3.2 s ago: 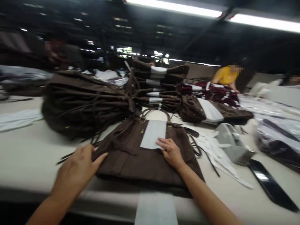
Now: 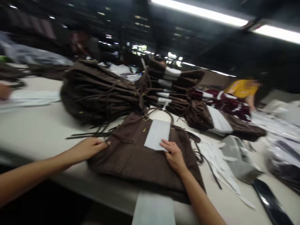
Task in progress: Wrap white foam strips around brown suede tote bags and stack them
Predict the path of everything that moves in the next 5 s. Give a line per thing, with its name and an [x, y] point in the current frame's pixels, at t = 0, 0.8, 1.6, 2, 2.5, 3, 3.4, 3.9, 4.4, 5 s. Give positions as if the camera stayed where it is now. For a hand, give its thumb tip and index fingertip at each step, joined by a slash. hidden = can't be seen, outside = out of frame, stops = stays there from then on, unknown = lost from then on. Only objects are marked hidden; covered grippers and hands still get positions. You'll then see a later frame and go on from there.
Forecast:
white foam strip: [157, 136] [158, 137] [156, 136] [158, 139] [160, 144] [161, 143] [159, 141] [160, 142] outside [161, 159]
right hand: [167, 152]/[159, 144] [166, 152]/[160, 145] [166, 151]/[158, 144] [168, 152]/[160, 148] [164, 158]/[161, 156] [163, 156]/[162, 154] [162, 157]/[161, 157] [189, 220]/[175, 201] outside/[132, 221] [161, 172]/[165, 177]

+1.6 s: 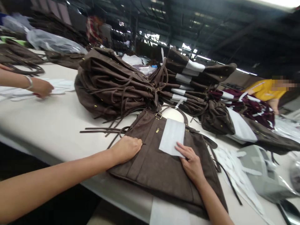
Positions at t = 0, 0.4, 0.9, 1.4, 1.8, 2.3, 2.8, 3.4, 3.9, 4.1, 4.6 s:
white foam strip: [172, 138] [175, 142] [176, 147] [180, 148] [177, 144] [178, 147] outside [181, 166] [174, 167] [173, 166] [171, 167]
left hand: [140, 147]/[137, 150] [146, 156]/[159, 151] [164, 153]/[159, 154] [165, 164]/[181, 159] [164, 159]/[176, 155] [171, 160]/[178, 157] [171, 166]/[180, 164] [173, 161]/[177, 167] [176, 175]/[186, 176] [175, 175]/[184, 179] [171, 175]/[176, 176]
right hand: [183, 156]/[175, 147] [186, 158]/[178, 152] [181, 164]/[178, 162] [181, 163]/[180, 160] [180, 164]/[179, 162] outside/[200, 220] outside [182, 182]/[184, 187] [185, 165]/[189, 177] [179, 161]/[185, 171] [175, 154]/[179, 159]

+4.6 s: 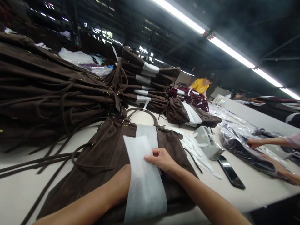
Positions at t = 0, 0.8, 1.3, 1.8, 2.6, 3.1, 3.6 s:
white foam strip: [145, 172] [147, 168] [146, 168] [146, 166] [148, 158] [149, 153] [145, 161]
brown suede tote bag: [129, 172] [129, 172] [129, 172] [129, 172] [153, 155] [149, 150] [152, 159]
left hand: [146, 181]/[151, 179] [143, 169]/[149, 168] [141, 162]/[149, 152] [154, 159]/[156, 145] [158, 160]/[157, 143] [157, 160]/[158, 143] [162, 160]/[155, 144]
right hand: [146, 157]/[151, 160] [154, 146]/[157, 154] [153, 147]/[153, 152] [155, 145]/[153, 151] [199, 181]/[198, 194] [192, 180]/[193, 164] [205, 192]/[196, 175]

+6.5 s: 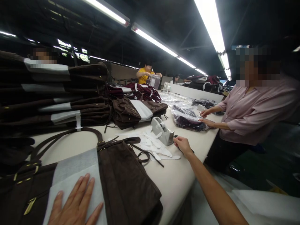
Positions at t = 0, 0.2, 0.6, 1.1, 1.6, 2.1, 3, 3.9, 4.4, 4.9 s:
piece of clear tape: [174, 139] [176, 145] [125, 158] [89, 166] [89, 166] [88, 167] [88, 164] stops
piece of clear tape: hidden hidden hidden hidden hidden hidden hidden hidden [174, 130] [174, 143]
left hand: [97, 204]/[94, 178] [98, 207]/[95, 182] [102, 205]/[94, 182] [97, 213]/[91, 184] [97, 212]/[91, 184] [86, 223]/[87, 191] outside/[85, 195] unknown
right hand: [174, 139]/[175, 143] [175, 143]/[177, 147] [122, 165]/[126, 165] [80, 170]/[86, 170] [80, 170]/[88, 169] [80, 173]/[94, 171] [85, 187]/[81, 172] [168, 127]/[169, 131] [175, 130]/[176, 133] [173, 142]/[175, 146]

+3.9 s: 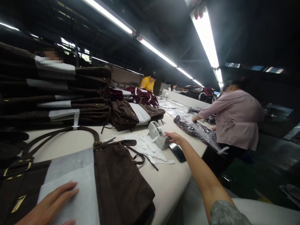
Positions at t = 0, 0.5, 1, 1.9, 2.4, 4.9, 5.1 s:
piece of clear tape: hidden [170, 136] [169, 148] [71, 173] [78, 171] [69, 184] [69, 184]
piece of clear tape: hidden hidden hidden hidden hidden [168, 140] [168, 149]
right hand: [164, 132]/[164, 136] [171, 135]/[172, 138] [168, 147]/[170, 151] [61, 174]/[62, 178] [67, 176]/[76, 170] [169, 141]/[170, 145] [169, 147]/[170, 151]

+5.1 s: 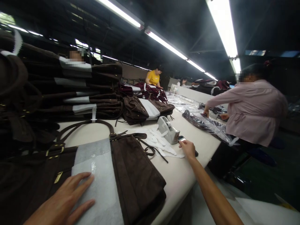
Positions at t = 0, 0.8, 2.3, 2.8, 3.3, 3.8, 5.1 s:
brown suede tote bag: [89, 184] [89, 184] [89, 184] [89, 184] [89, 184] [60, 217] [86, 199]
piece of clear tape: [179, 142] [75, 162] [85, 160] [82, 164] [82, 164] hidden hidden
right hand: [180, 140]/[180, 144] [82, 156]/[80, 158] [84, 157]/[96, 144] [85, 171]/[92, 151] [67, 200]/[60, 186] outside outside

